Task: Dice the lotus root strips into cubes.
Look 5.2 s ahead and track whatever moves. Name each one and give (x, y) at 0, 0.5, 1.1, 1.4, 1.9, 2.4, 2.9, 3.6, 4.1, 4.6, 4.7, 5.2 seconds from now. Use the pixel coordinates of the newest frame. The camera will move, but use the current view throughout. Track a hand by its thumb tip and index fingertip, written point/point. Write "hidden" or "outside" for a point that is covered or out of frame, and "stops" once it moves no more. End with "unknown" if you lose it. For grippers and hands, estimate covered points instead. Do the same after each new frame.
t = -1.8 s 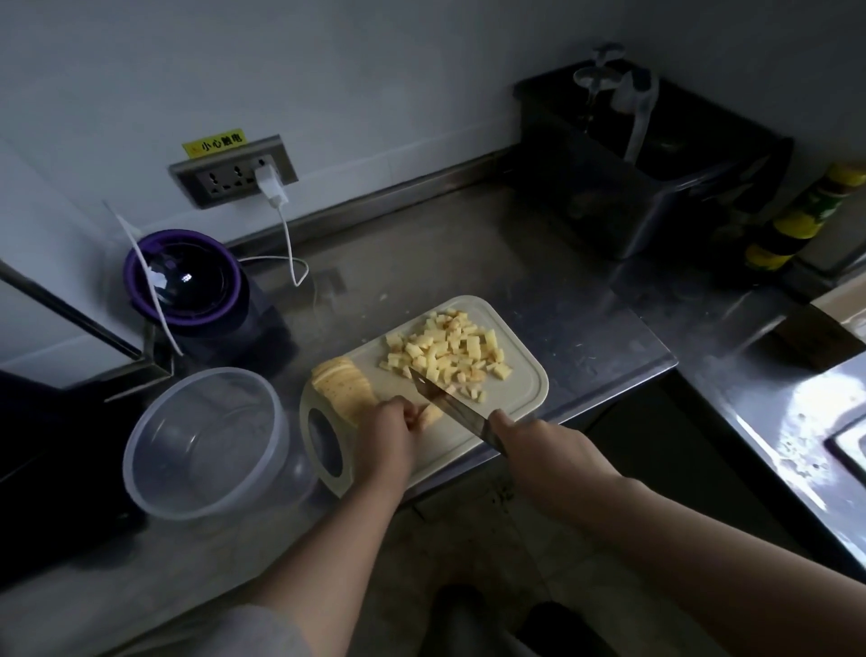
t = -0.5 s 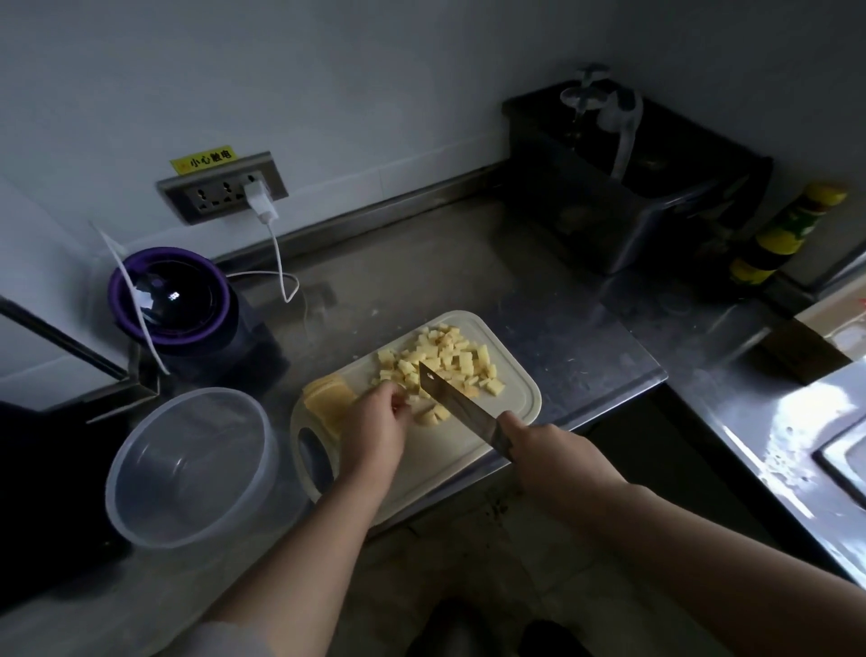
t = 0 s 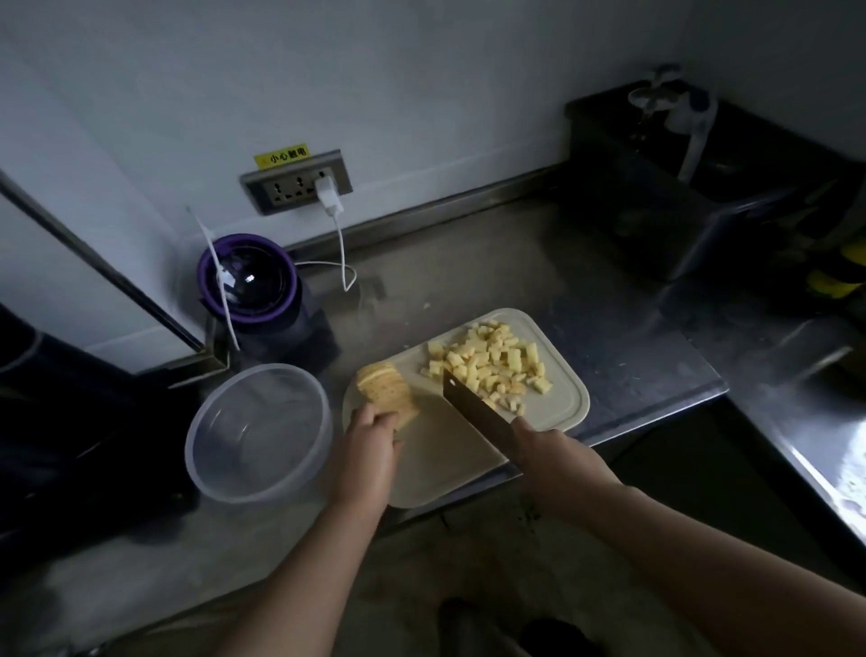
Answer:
steel kitchen cleaver: (487, 420) (491, 419) (492, 417) (488, 419) (479, 421) (477, 411) (465, 418) (467, 422) (508, 453) (545, 423) (546, 424) (498, 413)
pale yellow lotus root slice: (402, 417) (402, 417) (433, 420) (440, 422) (455, 421) (456, 420) (455, 424) (454, 425) (456, 421) (459, 424) stops
left hand: (398, 430)/(396, 396) (399, 437)/(391, 403) (433, 423)/(426, 427) (442, 427)/(438, 433) (447, 417)/(445, 418) (450, 419)/(450, 427) (448, 421)/(450, 420) (442, 421)/(437, 420) (450, 421)/(449, 419) (452, 415)/(467, 395) (456, 418)/(470, 395) (470, 425)/(456, 417)
right hand: (521, 460)/(505, 422) (526, 445)/(520, 435) (524, 455)/(513, 420) (519, 458)/(507, 418) (517, 462)/(496, 425) (512, 450)/(493, 413) (500, 467)/(485, 426) (500, 467)/(484, 427) (544, 495)/(524, 457) (585, 458)/(568, 433) (582, 458)/(564, 431) (541, 450)/(518, 402)

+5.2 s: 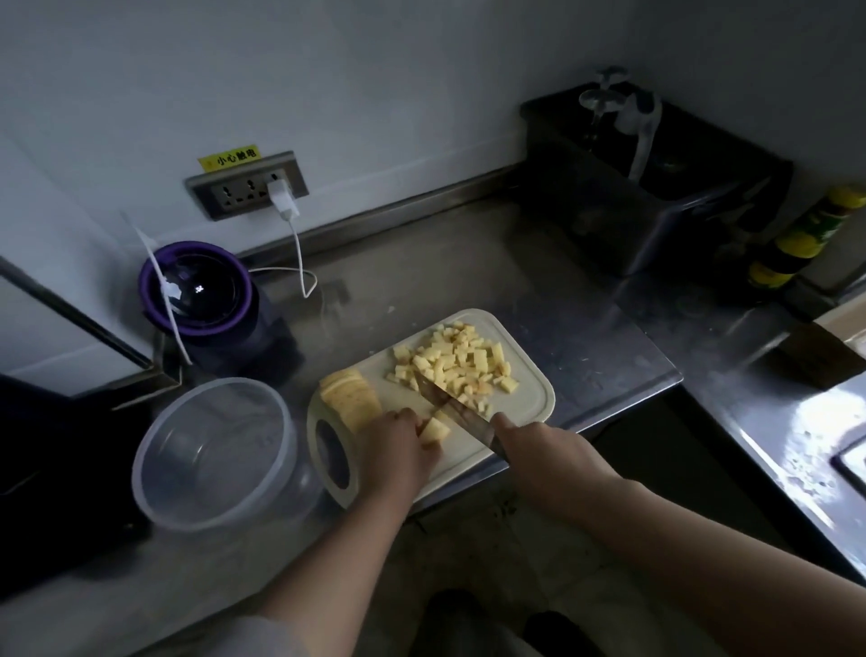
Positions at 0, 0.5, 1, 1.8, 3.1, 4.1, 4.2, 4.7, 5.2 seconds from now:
steel kitchen cleaver: (465, 417) (449, 435) (456, 430) (446, 447) (457, 410) (453, 403) (454, 403) (444, 426) (435, 433)
pale yellow lotus root slice: (433, 431) (425, 436) (423, 437) (415, 440) (432, 415) (432, 415) (432, 415) hidden hidden
pale yellow lotus root slice: hidden hidden hidden hidden (366, 414) (370, 410) (371, 412) (402, 436) (411, 432)
left hand: (438, 430)/(424, 423) (428, 432)/(419, 423) (425, 432)/(422, 416) (410, 434)/(407, 425) (352, 468)/(349, 424) (348, 410)/(348, 387) (349, 410)/(351, 389) (405, 435)/(394, 435) (400, 427)/(402, 431)
right hand: (509, 452)/(485, 405) (498, 475)/(473, 430) (496, 470)/(478, 434) (490, 491)/(466, 446) (500, 448)/(481, 398) (489, 439)/(472, 395) (489, 439)/(472, 397) (481, 459)/(464, 423) (471, 478)/(453, 431)

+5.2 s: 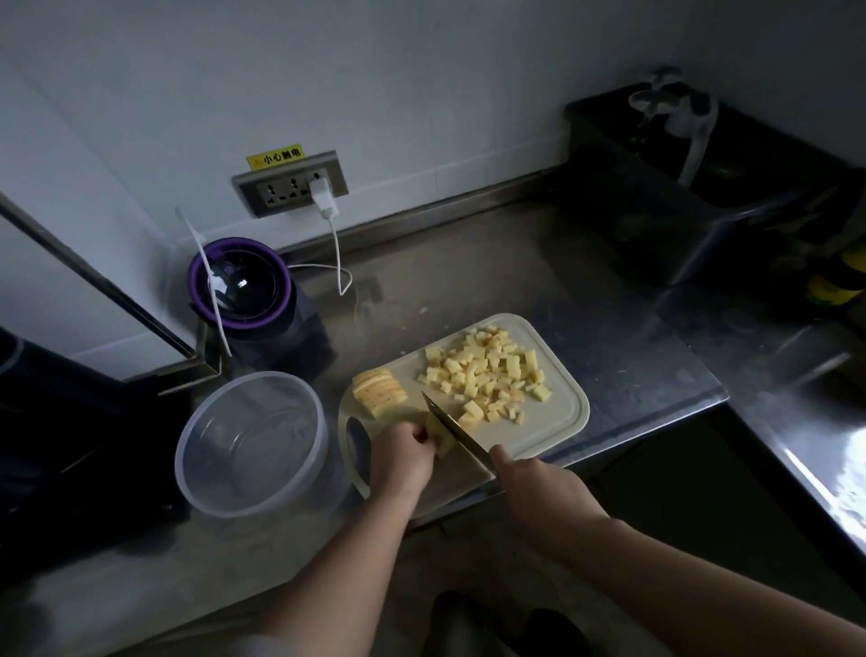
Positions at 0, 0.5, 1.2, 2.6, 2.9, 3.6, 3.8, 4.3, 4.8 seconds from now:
steel kitchen cleaver: (465, 438) (491, 416) (480, 419) (460, 430) (458, 429) (462, 430) (454, 432) (452, 435) (458, 442)
right hand: (501, 486)/(484, 437) (530, 451)/(511, 408) (524, 454)/(501, 410) (497, 479)/(481, 438) (497, 480)/(477, 432) (500, 477)/(482, 439) (496, 482)/(476, 443) (492, 487)/(474, 436) (489, 491)/(475, 446)

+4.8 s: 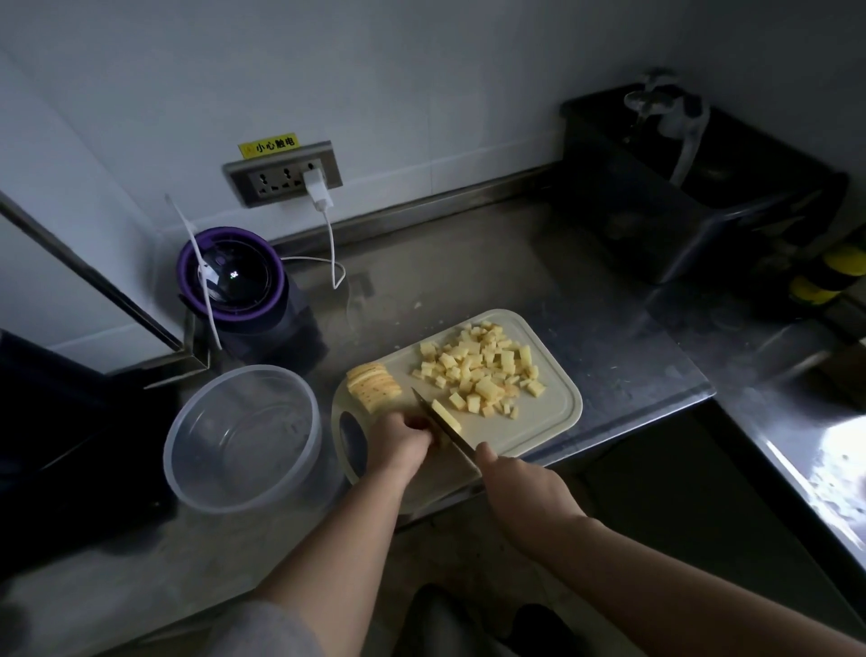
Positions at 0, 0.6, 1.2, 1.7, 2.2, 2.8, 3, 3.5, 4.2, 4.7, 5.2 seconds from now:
steel kitchen cleaver: (455, 436) (467, 422) (454, 434) (458, 436) (496, 390) (516, 397) (498, 408) (466, 439) (471, 431) (464, 436) (463, 440)
left hand: (427, 429)/(418, 420) (401, 392)/(412, 384) (444, 374)/(456, 396) (461, 387)/(451, 410) (409, 341)/(424, 329) (441, 426)/(459, 397) (444, 437)/(441, 405) (425, 445)/(424, 423) (432, 437)/(427, 416) (447, 429)/(430, 420) (435, 427)/(428, 413)
right hand: (485, 484)/(471, 440) (507, 467)/(485, 419) (489, 478)/(473, 434) (490, 475)/(474, 434) (532, 439)/(511, 383) (551, 446)/(535, 393) (537, 451)/(519, 402) (505, 493)/(486, 448) (508, 476)/(488, 436) (507, 479)/(486, 435) (498, 487)/(481, 440)

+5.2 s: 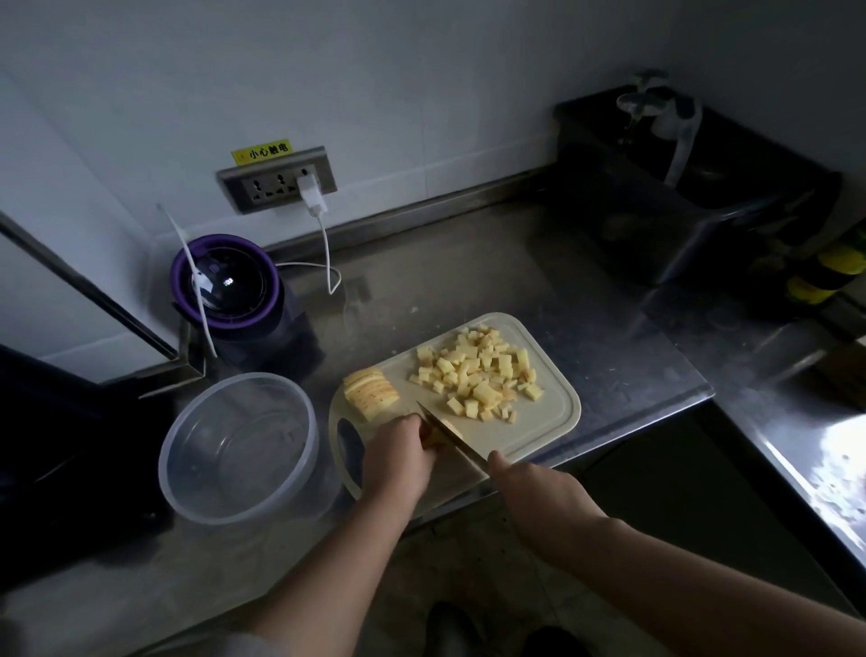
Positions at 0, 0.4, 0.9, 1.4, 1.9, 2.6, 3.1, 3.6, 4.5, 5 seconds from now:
steel kitchen cleaver: (461, 446) (477, 426) (455, 446) (457, 455) (478, 415) (471, 401) (469, 424) (473, 417) (453, 436) (453, 438)
pale yellow lotus root slice: (433, 436) (436, 440) (431, 443) (431, 440) (443, 414) (446, 415) hidden hidden hidden hidden
pale yellow lotus root slice: hidden hidden hidden hidden hidden (383, 401) (380, 398) (409, 425) (426, 438) (429, 436)
left hand: (434, 432)/(425, 419) (443, 438)/(429, 424) (429, 439)/(421, 433) (421, 438)/(416, 425) (440, 421)/(430, 401) (370, 423)/(371, 376) (363, 399)/(364, 379) (410, 427)/(401, 424) (417, 437)/(415, 426) (415, 443)/(406, 419)
right hand: (497, 492)/(480, 445) (518, 468)/(497, 434) (505, 494)/(482, 452) (496, 499)/(475, 453) (523, 456)/(500, 414) (507, 439)/(490, 411) (508, 462)/(492, 426) (508, 452)/(494, 417) (490, 481)/(471, 440) (489, 487)/(471, 441)

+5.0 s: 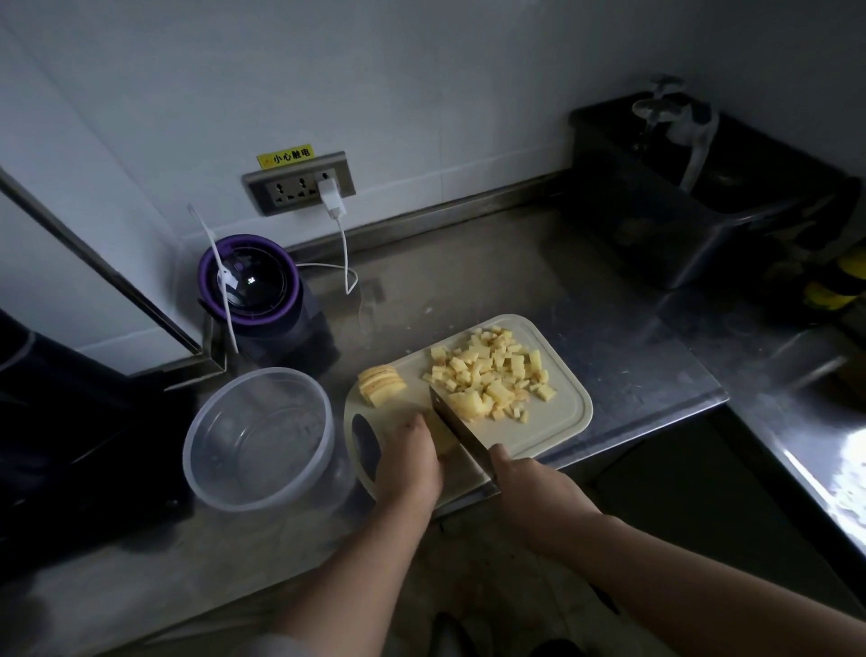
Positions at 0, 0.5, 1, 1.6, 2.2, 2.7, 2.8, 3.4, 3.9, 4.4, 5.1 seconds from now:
steel kitchen cleaver: (465, 435) (463, 438) (455, 435) (452, 433) (454, 433) (454, 435) (454, 433) (463, 440) (452, 437) stops
left hand: (427, 440)/(419, 416) (426, 433)/(426, 429) (435, 438)/(430, 436) (429, 438)/(422, 431) (436, 436)/(429, 435) (401, 404)/(402, 390) (406, 369)/(419, 360) (462, 384)/(457, 404) (422, 434)/(416, 435) (432, 439)/(422, 441) (425, 443)/(418, 437)
right hand: (500, 484)/(482, 438) (498, 490)/(481, 446) (493, 485)/(476, 444) (485, 483)/(471, 443) (492, 481)/(474, 444) (494, 487)/(477, 446) (490, 484)/(476, 447) (496, 483)/(478, 434) (489, 485)/(471, 436) (486, 488)/(471, 441) (484, 498)/(470, 455)

